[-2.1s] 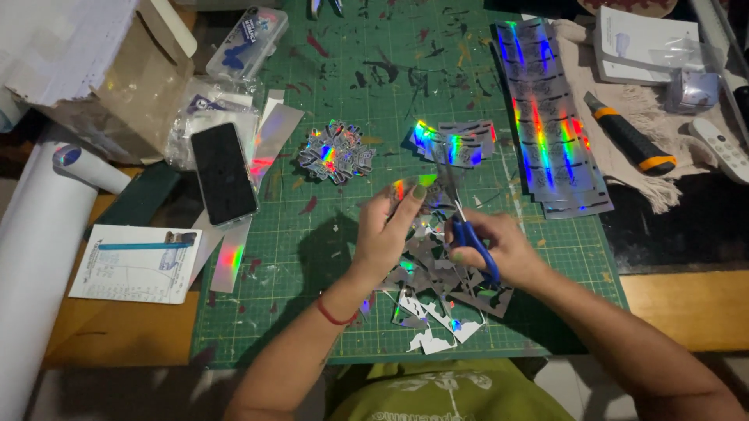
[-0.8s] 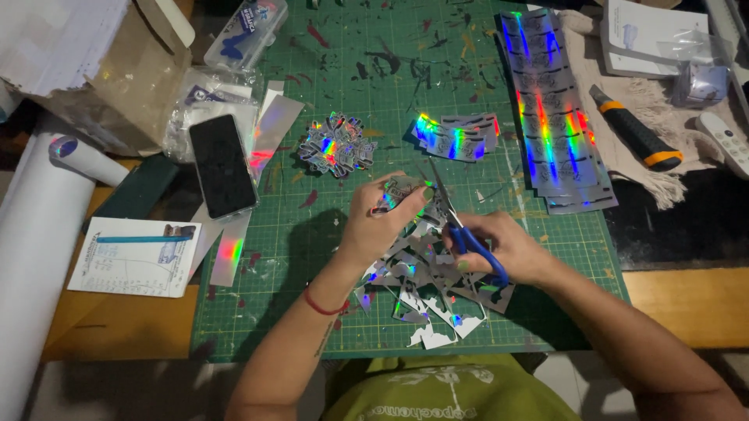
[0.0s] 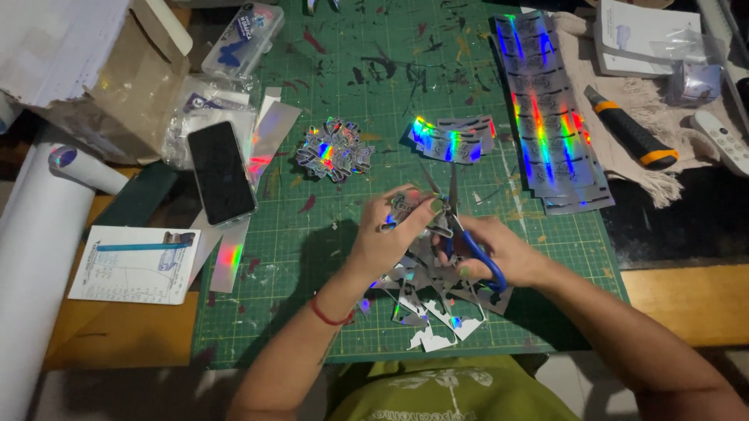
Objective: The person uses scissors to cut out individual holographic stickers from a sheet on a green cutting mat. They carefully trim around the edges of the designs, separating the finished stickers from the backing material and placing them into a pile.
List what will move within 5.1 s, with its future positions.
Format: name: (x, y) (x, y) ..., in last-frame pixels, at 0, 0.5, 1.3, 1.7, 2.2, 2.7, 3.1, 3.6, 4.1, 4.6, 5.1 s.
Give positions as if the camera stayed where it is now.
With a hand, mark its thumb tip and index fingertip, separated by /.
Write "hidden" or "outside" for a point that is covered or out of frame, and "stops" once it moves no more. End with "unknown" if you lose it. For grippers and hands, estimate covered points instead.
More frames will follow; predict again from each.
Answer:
left hand: (441, 199)/(425, 223) (443, 203)/(439, 225) (438, 203)/(442, 220) (435, 204)/(434, 227) (428, 202)/(429, 213) (423, 198)/(422, 210) (426, 193)/(426, 204) (431, 208)/(420, 224) (426, 189)/(421, 215) (426, 190)/(417, 217) (419, 188)/(410, 215)
right hand: (448, 275)/(440, 256) (447, 277)/(440, 256) (446, 280)/(441, 261) (449, 276)/(445, 257) (451, 266)/(449, 252) (450, 270)/(448, 252) (453, 269)/(452, 255) (454, 260)/(456, 252) (450, 268)/(451, 253) (450, 269)/(452, 255) (449, 267)/(457, 257)

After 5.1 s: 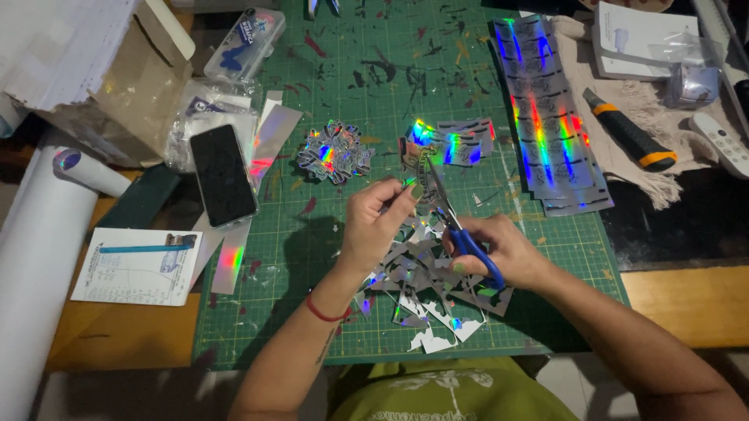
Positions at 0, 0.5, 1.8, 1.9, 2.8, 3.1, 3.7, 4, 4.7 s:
left hand: (417, 190)/(409, 217) (431, 198)/(420, 217) (419, 191)/(415, 219) (419, 191)/(414, 217) (423, 193)/(413, 216) (420, 192)/(409, 216) (426, 192)/(416, 215) (432, 201)/(426, 222) (441, 209)/(441, 233)

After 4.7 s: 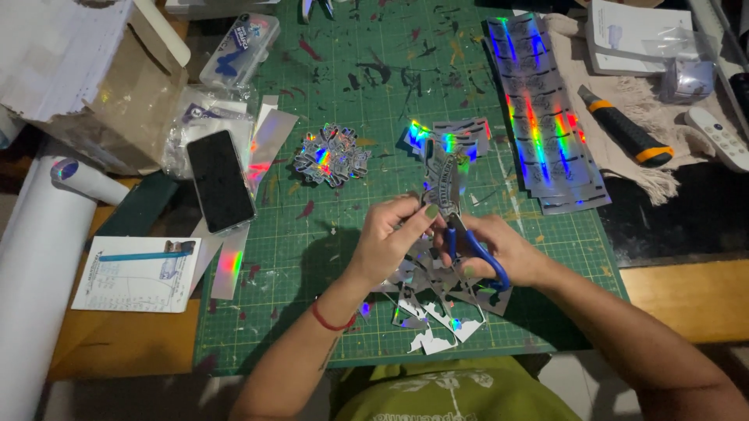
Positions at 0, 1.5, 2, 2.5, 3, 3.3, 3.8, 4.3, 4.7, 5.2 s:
left hand: (436, 208)/(437, 232) (433, 213)/(426, 229) (415, 194)/(407, 220) (434, 206)/(427, 226) (428, 211)/(415, 233) (425, 210)/(414, 231) (424, 212)/(409, 233) (424, 214)/(413, 237) (421, 211)/(412, 235) (445, 222)/(443, 250)
right hand: (450, 276)/(442, 257) (452, 267)/(456, 254) (454, 266)/(459, 256) (462, 275)/(455, 259) (466, 279)/(452, 264) (470, 280)/(462, 265) (467, 278)/(461, 264) (471, 281)/(466, 267) (464, 279)/(459, 265) (461, 281)/(446, 271)

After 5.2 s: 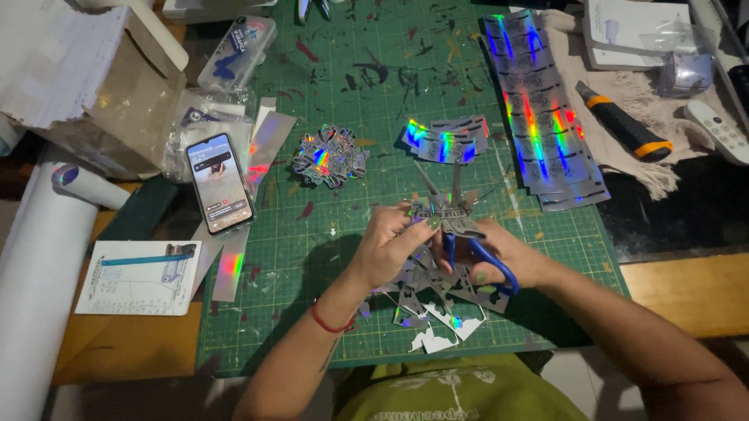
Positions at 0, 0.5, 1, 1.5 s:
left hand: (442, 222)/(441, 250) (438, 218)/(436, 253) (420, 222)/(406, 246) (411, 207)/(413, 227)

